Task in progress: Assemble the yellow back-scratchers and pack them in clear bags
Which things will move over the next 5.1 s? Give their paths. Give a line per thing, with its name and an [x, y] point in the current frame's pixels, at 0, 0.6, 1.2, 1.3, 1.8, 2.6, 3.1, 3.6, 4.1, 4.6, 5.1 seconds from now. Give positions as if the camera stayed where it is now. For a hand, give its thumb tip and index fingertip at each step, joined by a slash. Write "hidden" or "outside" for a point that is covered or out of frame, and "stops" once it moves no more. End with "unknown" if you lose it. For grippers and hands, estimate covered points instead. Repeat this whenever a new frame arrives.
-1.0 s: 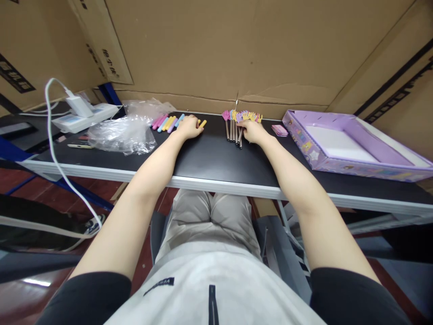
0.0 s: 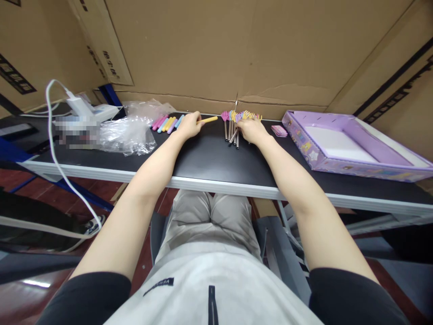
yellow back-scratcher handle: [208, 120] [206, 127] [208, 121] [208, 121] [208, 122] [207, 125] [212, 126] [216, 127] stops
yellow claw with telescopic metal rod: [239, 129] [239, 126] [248, 117] [248, 117] [247, 118] [246, 118] [243, 121] [241, 125] stops
left hand: [201, 123]/[201, 123] [202, 129]/[205, 127] [196, 124]/[203, 124] [196, 125]/[203, 124] [197, 125]/[202, 126] [209, 128]/[205, 131] [213, 129]/[210, 132] [219, 130]/[212, 134] [219, 130]/[213, 135] [215, 128]/[210, 132] [216, 128]/[214, 133]
right hand: [240, 128]/[234, 129] [239, 127]/[233, 127] [244, 119]/[237, 119] [245, 120]/[237, 119] [244, 120]/[236, 120] [242, 121]/[234, 121] [233, 124]/[228, 128] [229, 127]/[224, 130] [228, 128]/[222, 124] [229, 125]/[229, 128] [228, 123]/[228, 129]

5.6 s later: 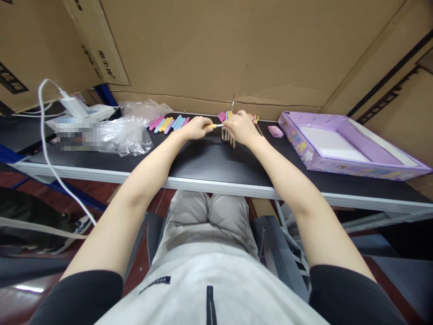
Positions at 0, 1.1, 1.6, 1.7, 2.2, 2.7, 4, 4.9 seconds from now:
yellow back-scratcher handle: [209, 127] [205, 126] [200, 120] [200, 120] [177, 114] [192, 117] [207, 122] [211, 119]
yellow claw with telescopic metal rod: [233, 123] [231, 124] [223, 120] [223, 120] [230, 115] [229, 116] [229, 120] [236, 113]
left hand: [213, 130]/[212, 134] [209, 127]/[209, 130] [205, 121]/[206, 123] [205, 121]/[206, 122] [183, 116]/[185, 117] [197, 119]/[197, 121] [206, 124]/[205, 127] [212, 122]/[205, 127]
right hand: [223, 127]/[222, 131] [223, 125]/[222, 125] [226, 121]/[232, 122] [228, 121]/[233, 121] [256, 118]/[264, 117] [248, 119]/[253, 118] [229, 122]/[236, 122] [225, 112]/[231, 113]

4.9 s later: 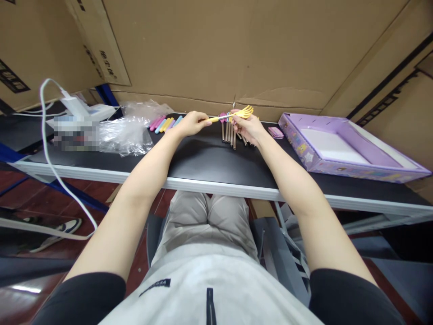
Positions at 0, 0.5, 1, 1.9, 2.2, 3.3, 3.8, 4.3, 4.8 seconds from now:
yellow back-scratcher handle: [210, 120] [207, 118] [194, 117] [202, 119] [209, 120] [211, 123] [212, 124] [197, 120] [191, 118]
yellow claw with telescopic metal rod: [236, 114] [240, 109] [246, 110] [239, 110] [238, 113] [236, 115] [236, 114] [246, 107] [254, 105]
left hand: [212, 123]/[205, 128] [207, 120]/[200, 125] [197, 119]/[189, 125] [207, 121]/[196, 128] [211, 123]/[204, 128] [214, 125]/[207, 129] [215, 127]/[208, 132] [201, 122]/[193, 127] [196, 119]/[188, 125]
right hand: [225, 113]/[231, 114] [241, 96]/[246, 105] [260, 99]/[269, 107] [237, 100]/[247, 109] [228, 105]/[239, 114] [224, 108]/[235, 115] [226, 110]/[234, 115] [259, 96]/[267, 102] [280, 94]/[288, 99]

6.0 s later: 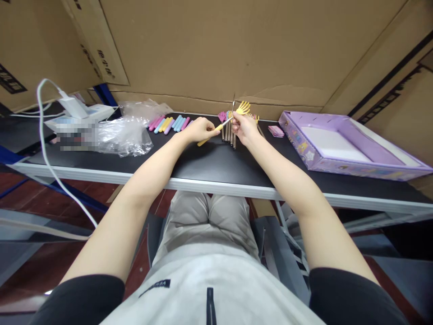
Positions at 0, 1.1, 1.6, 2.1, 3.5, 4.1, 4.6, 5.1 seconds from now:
yellow back-scratcher handle: [214, 130] [210, 141] stops
yellow claw with telescopic metal rod: [235, 115] [210, 124] stops
clear plastic bag: hidden hidden hidden hidden [144, 113] [156, 78] [167, 58] [192, 109]
left hand: [219, 132]/[210, 138] [212, 135]/[207, 138] [210, 132]/[206, 137] [203, 130]/[203, 134] [156, 116]/[146, 102] [153, 99]/[149, 72] [158, 84]/[160, 55] [194, 104]/[187, 86]
right hand: [228, 111]/[235, 116] [219, 126]/[220, 126] [216, 138]/[210, 135] stops

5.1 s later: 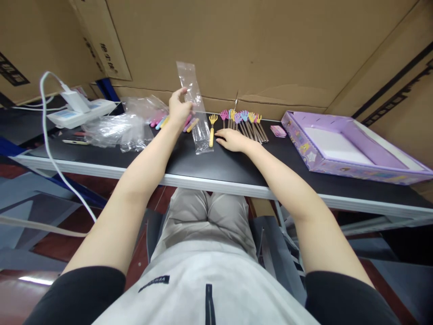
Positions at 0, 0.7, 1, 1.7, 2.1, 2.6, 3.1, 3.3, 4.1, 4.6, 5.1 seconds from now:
yellow back-scratcher handle: [212, 137] [213, 138] [216, 135] [220, 135] [222, 131] [226, 126] [229, 123] [229, 119] [247, 131] [250, 140] [251, 145]
yellow claw with telescopic metal rod: [212, 121] [213, 122] [211, 123] [213, 122] [216, 118] [219, 112] [214, 113] [215, 108] [226, 128] [229, 134] [230, 137]
clear plastic bag: [194, 107] [198, 125] [204, 130] [207, 130] [206, 127] [209, 131] [210, 130] [210, 128] [203, 121] stops
left hand: [197, 102]/[190, 83] [195, 121]/[192, 104] [204, 129]/[202, 112] [206, 132]/[209, 125] [206, 130]/[209, 130] [210, 129]/[209, 132] [204, 137]/[211, 138] [208, 140]/[214, 137] [210, 133]/[211, 132] [216, 137]/[211, 135] [216, 136]/[212, 134]
right hand: [217, 140]/[212, 135] [214, 137]/[208, 138] [219, 138]/[215, 137] [222, 137]/[221, 133] [225, 134]/[223, 130] [228, 128]/[226, 123] [235, 121]/[227, 122] [230, 115]/[227, 120] [246, 132]/[248, 137] [252, 141]/[251, 145] [257, 149]/[255, 153]

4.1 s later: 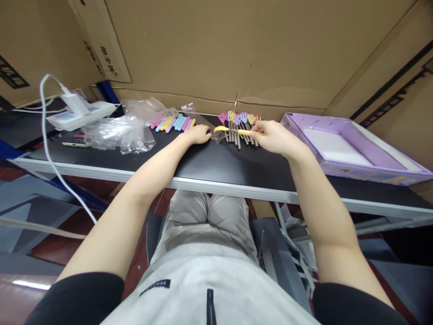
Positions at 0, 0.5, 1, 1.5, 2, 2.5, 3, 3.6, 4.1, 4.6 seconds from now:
yellow back-scratcher handle: [247, 133] [250, 141] [251, 147] [252, 147] [248, 147] [231, 143] [223, 136] [224, 134] [221, 137] [220, 135]
yellow claw with telescopic metal rod: [225, 129] [229, 136] [229, 138] [230, 139] [227, 138] [218, 133] [215, 129] [210, 126] [206, 124] [206, 123]
left hand: [210, 134]/[210, 133] [216, 138]/[211, 136] [215, 137]/[212, 135] [213, 137]/[213, 134] [212, 133]/[212, 133] [213, 130]/[212, 132] [210, 130]/[211, 131] [217, 138]/[218, 127] [219, 142]/[212, 121] [218, 143]/[213, 122]
right hand: [246, 133]/[248, 138] [251, 143]/[250, 146] [257, 150]/[254, 154] [260, 151]/[256, 155] [254, 149]/[251, 155] [234, 144]/[235, 147] [226, 138]/[225, 137] [225, 135]/[227, 141] [222, 141]/[222, 140] [224, 142]/[221, 138]

